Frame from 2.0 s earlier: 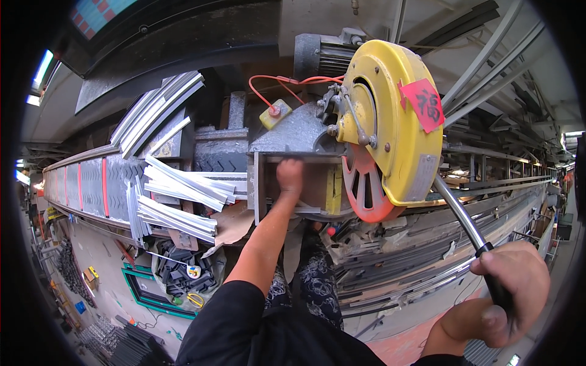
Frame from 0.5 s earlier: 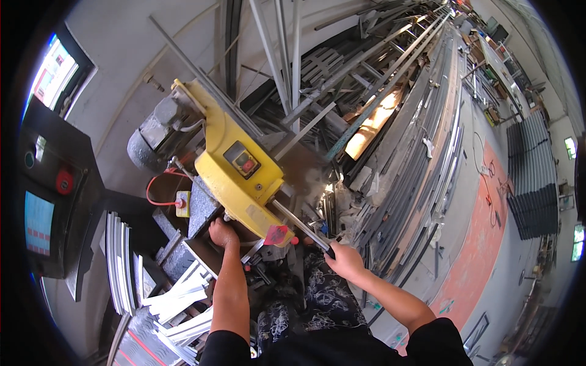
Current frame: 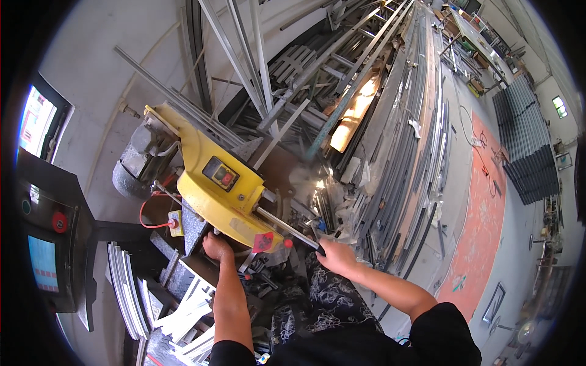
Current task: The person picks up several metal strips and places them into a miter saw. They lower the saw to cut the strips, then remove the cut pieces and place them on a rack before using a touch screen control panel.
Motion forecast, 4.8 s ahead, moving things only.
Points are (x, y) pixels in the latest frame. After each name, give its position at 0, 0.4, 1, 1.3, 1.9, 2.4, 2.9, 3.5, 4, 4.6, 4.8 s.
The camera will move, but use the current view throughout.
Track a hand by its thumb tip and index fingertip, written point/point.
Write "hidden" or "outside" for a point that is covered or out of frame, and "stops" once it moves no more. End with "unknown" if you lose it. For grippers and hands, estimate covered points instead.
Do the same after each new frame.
yellow miter saw head with lever handle: (224, 197) (220, 202) (129, 211) (130, 207) (124, 217) (128, 215) (129, 218) (126, 220) (130, 224) (143, 219) (157, 216)
silver metal strip: hidden hidden (219, 250) (219, 250) (219, 250) (219, 250) (219, 250) (219, 250) (214, 242) (209, 241) (210, 239)
left hand: (214, 234)/(215, 235) (217, 236)/(218, 236) (254, 218)/(252, 215) (246, 195)/(242, 192) (227, 231)/(226, 228) (221, 234)/(221, 232) (221, 233)/(220, 231) (238, 237)/(232, 236) (237, 243)/(236, 241) (224, 247)/(225, 246) (225, 248)/(225, 246)
right hand: (317, 254)/(324, 247) (319, 263)/(325, 247) (203, 261)/(189, 203) (216, 280)/(183, 214) (182, 299)/(175, 206) (190, 289)/(179, 202) (184, 288)/(178, 198) (178, 275)/(174, 196) (172, 265)/(179, 193) (240, 268)/(216, 224) (266, 278)/(247, 237)

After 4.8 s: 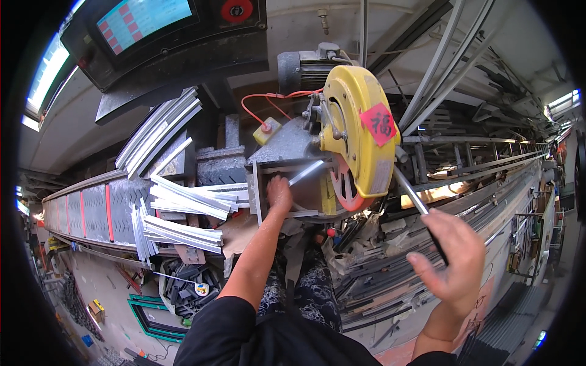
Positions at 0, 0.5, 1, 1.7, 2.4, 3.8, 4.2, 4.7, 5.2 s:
yellow miter saw head with lever handle: (360, 131) (355, 158) (345, 163) (339, 152) (350, 153) (311, 127) (318, 124) (305, 120) (317, 116)
silver metal strip: (293, 168) (282, 169) hidden hidden hidden (242, 250) (134, 243) hidden hidden
silver metal strip: (303, 174) (297, 166) (298, 163) (299, 166) (303, 166) (202, 266) (119, 251) hidden hidden
left hand: (284, 187)/(285, 185) (283, 184)/(285, 183) (281, 182)/(282, 182) (275, 179)/(276, 176) (279, 169)/(279, 173) (241, 268)/(237, 266) (142, 255)/(145, 255) (149, 237)/(141, 234) (267, 263)/(269, 254)
right hand: (412, 256)/(431, 222) (375, 272)/(389, 252) (358, 264)/(366, 265) (354, 261)/(361, 262) (366, 271)/(378, 263) (463, 174)/(454, 150) (471, 154)/(467, 143) (467, 161)/(466, 151) (469, 154)/(465, 146)

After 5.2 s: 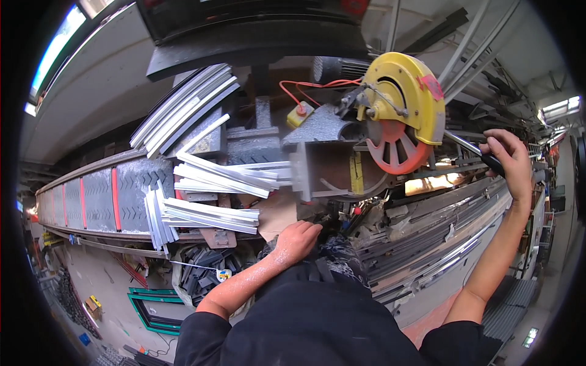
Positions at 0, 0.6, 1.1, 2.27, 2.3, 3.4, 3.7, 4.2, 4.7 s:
yellow miter saw head with lever handle: (406, 102) (441, 111) (403, 102) stops
short silver metal strip: (324, 193) (335, 191) (337, 221) (207, 134) (207, 134) (213, 124) stops
thin gray metal offcut: hidden hidden (396, 149) (372, 221) (366, 218) (312, 217) (336, 251) (363, 260) (372, 265)
left hand: (316, 236)/(320, 227) (330, 192)/(330, 189) (342, 217)/(339, 214) (208, 146)/(205, 139) (205, 141)/(201, 132) (281, 250)/(280, 232) (282, 253)/(286, 240) (272, 255)/(274, 239) (283, 271)/(270, 259)
right hand: (493, 139)/(488, 134) (487, 165)/(486, 144) (405, 158)/(404, 153) (380, 243)/(383, 240) (375, 244)/(378, 240) (310, 214)/(308, 208) (336, 251)/(336, 247) (363, 260)/(363, 256) (375, 266)/(374, 262)

